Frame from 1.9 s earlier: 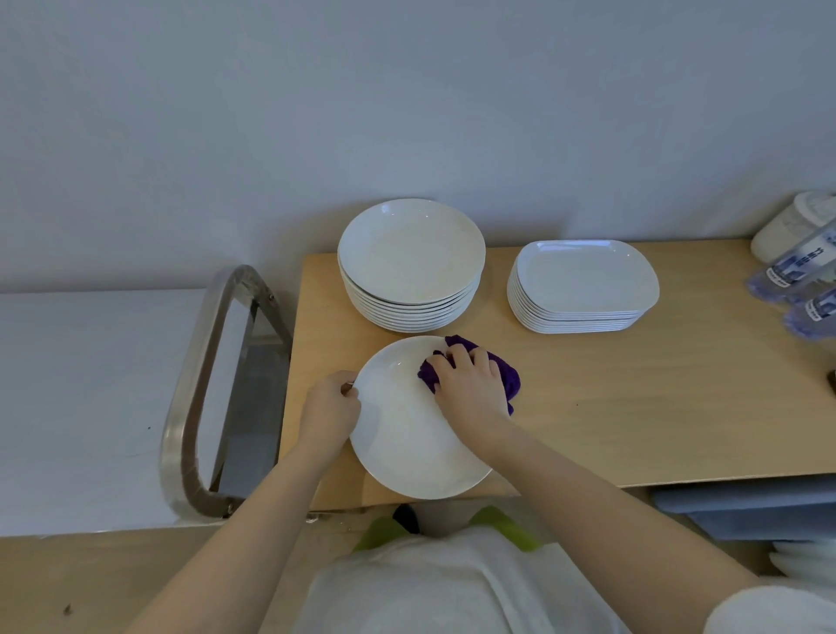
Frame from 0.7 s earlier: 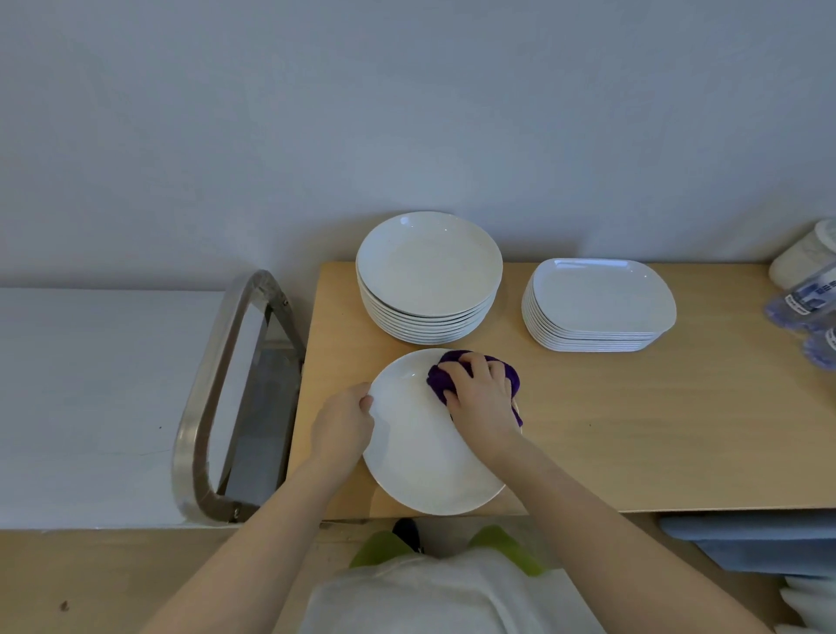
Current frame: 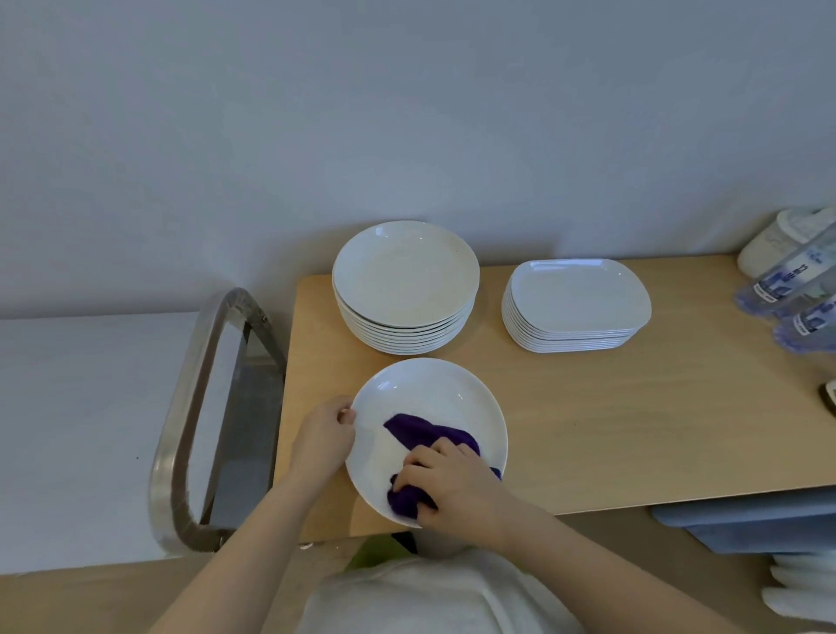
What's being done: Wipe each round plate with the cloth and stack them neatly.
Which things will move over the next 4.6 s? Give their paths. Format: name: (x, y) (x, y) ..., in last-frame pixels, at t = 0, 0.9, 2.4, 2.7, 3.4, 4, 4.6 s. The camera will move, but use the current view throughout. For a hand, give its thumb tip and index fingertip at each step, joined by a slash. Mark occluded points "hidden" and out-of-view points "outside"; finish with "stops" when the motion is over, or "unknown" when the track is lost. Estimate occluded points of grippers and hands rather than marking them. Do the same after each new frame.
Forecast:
white round plate: (426, 442) (429, 441) hidden (423, 450) (409, 301) (406, 279) (405, 276)
purple cloth: (431, 455) (568, 400) (545, 333) stops
left hand: (355, 412)/(370, 407) (402, 418)/(399, 397) unknown
right hand: (414, 496)/(393, 479) (536, 400)/(533, 375) unknown

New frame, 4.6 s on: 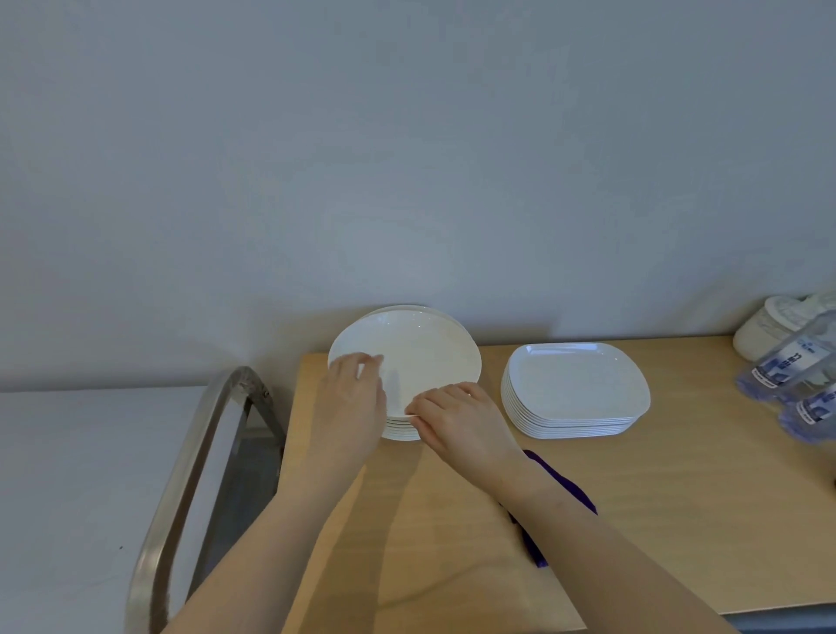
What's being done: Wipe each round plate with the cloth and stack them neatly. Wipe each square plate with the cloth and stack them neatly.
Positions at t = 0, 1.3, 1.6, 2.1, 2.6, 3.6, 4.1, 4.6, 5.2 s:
purple cloth: (559, 497) (559, 497) (559, 497) (559, 497) (559, 497) (635, 523) (688, 498) (716, 467) (704, 456)
left hand: (371, 385)/(373, 362) (399, 423)/(401, 406) (392, 430)/(402, 412) (402, 389)/(404, 390) (432, 401)/(446, 388) (542, 467)/(556, 461) (583, 474)/(598, 458) (527, 395)/(501, 399) (518, 391)/(517, 394)
right hand: (416, 411)/(416, 416) (428, 403)/(425, 396) (430, 399)/(428, 406) (424, 401)/(426, 403) (472, 401)/(461, 388) (561, 484)/(550, 476) (670, 466)/(658, 467) (709, 414)/(685, 396) (610, 381)/(618, 351)

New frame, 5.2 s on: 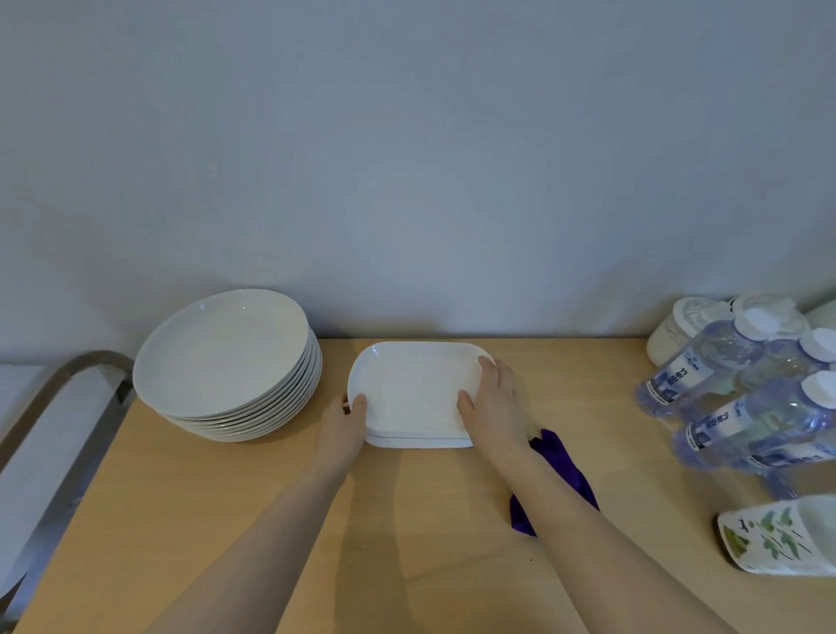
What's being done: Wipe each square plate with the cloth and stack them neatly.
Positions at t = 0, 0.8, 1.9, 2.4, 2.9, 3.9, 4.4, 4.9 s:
purple cloth: (556, 473) (556, 473) (534, 470) (546, 472) (405, 403) (381, 417) (382, 395) (365, 393)
white rectangular plate: (421, 387) (421, 427) (424, 433) (410, 435) (407, 434) (383, 442) (380, 421) (376, 426)
stack of white rectangular plates: (421, 404) (421, 443) (424, 450) stops
left hand: (361, 394)/(364, 396) (354, 438)/(363, 443) (345, 445)/(353, 426) (330, 442)/(332, 424) (329, 448)/(345, 421) (307, 463)/(313, 435) (318, 424)/(322, 400) (313, 435)/(316, 411)
right hand: (466, 388)/(485, 354) (468, 432)/(486, 393) (529, 485)/(546, 446) (546, 477)/(565, 443) (414, 417)/(409, 374) (368, 429)/(365, 388) (381, 399)/(389, 360) (368, 403)/(370, 364)

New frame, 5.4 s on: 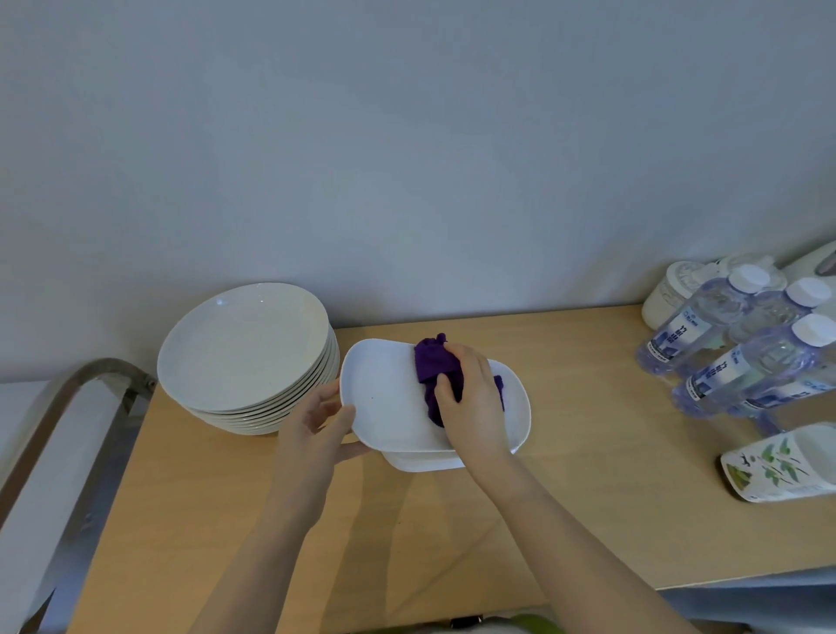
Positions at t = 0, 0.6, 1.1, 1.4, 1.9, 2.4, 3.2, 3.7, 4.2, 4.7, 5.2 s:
purple cloth: (444, 376) (386, 420) (461, 389) (434, 382) (435, 372) (462, 389) (469, 402) (474, 410) stops
white rectangular plate: (418, 396) (419, 416) (418, 416) (417, 420) (420, 422) (381, 413) (455, 412) (646, 466) (647, 498) (631, 493) (624, 491)
left hand: (350, 408)/(355, 382) (355, 436)/(357, 410) (352, 438)/(354, 404) (351, 444)/(357, 409) (353, 446)/(356, 415) (315, 431)/(323, 397) (366, 434)/(377, 400) (552, 459)/(571, 433) (560, 494)/(577, 483) (542, 490)/(547, 494) (590, 562)/(582, 508)
right hand: (444, 378)/(443, 347) (378, 452)/(369, 399) (472, 416)/(457, 373) (424, 398)/(409, 367) (434, 400)/(420, 371) (468, 415)/(451, 378) (486, 468)/(488, 430) (652, 531)/(643, 509) (662, 566)/(649, 545) (622, 558)/(638, 510) (615, 544)/(632, 507)

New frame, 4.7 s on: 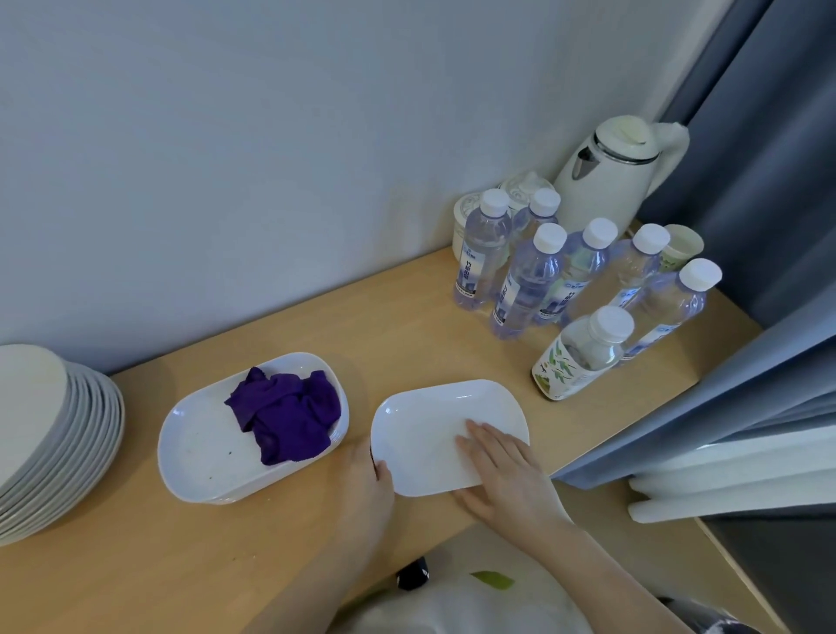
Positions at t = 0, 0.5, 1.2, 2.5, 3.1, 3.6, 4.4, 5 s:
purple cloth: (285, 413) (285, 413) (285, 413) (250, 387) (211, 397) (195, 442) (202, 413) (250, 390)
white rectangular plate: (449, 437) (449, 435) (440, 424) (420, 434) stops
white rectangular plate: (252, 426) (252, 426) (252, 426) (248, 425) (246, 427) (244, 429) (232, 430) (236, 429)
left hand: (377, 463)/(384, 464) (438, 509)/(424, 462) (432, 455)/(429, 438) (167, 463)/(182, 462) (178, 477)/(180, 443) (172, 479)/(179, 436) (171, 481)/(162, 431) (167, 493)/(170, 434)
right hand: (462, 494)/(468, 446) (455, 484)/(466, 444) (441, 425)/(434, 395) (247, 403)/(252, 361) (215, 405)/(188, 373) (184, 463)/(166, 425) (190, 434)/(185, 398) (248, 400)/(240, 371)

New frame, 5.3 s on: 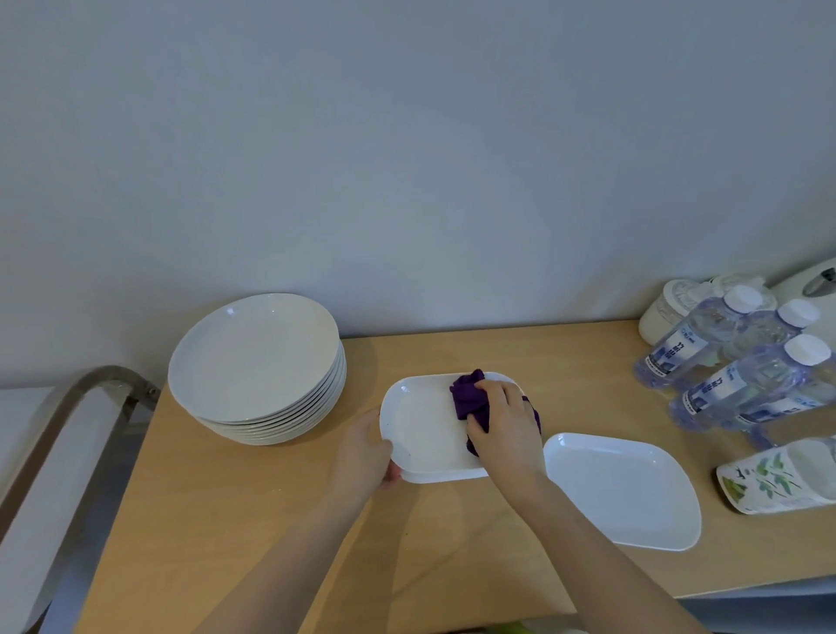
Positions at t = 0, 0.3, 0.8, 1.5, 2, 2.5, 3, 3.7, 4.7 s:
purple cloth: (474, 404) (473, 403) (463, 406) (403, 396) (397, 380) (456, 397) (384, 415) (467, 404) (476, 456)
white rectangular plate: (457, 422) (457, 422) (457, 423) (453, 416) (433, 411) (437, 421) (426, 391) (351, 368) (451, 393)
left hand: (384, 452)/(397, 409) (393, 424)/(382, 418) (380, 435)/(382, 439) (387, 410)/(404, 393) (362, 428)/(377, 398) (365, 427)/(383, 394) (363, 411)/(376, 382) (276, 396)/(292, 354) (371, 397)/(399, 371)
right hand: (474, 416)/(478, 386) (473, 416)/(476, 384) (462, 419)/(463, 388) (399, 405)/(400, 372) (397, 394)/(398, 359) (450, 404)/(462, 375) (386, 427)/(372, 394) (472, 413)/(468, 387) (494, 444)/(484, 422)

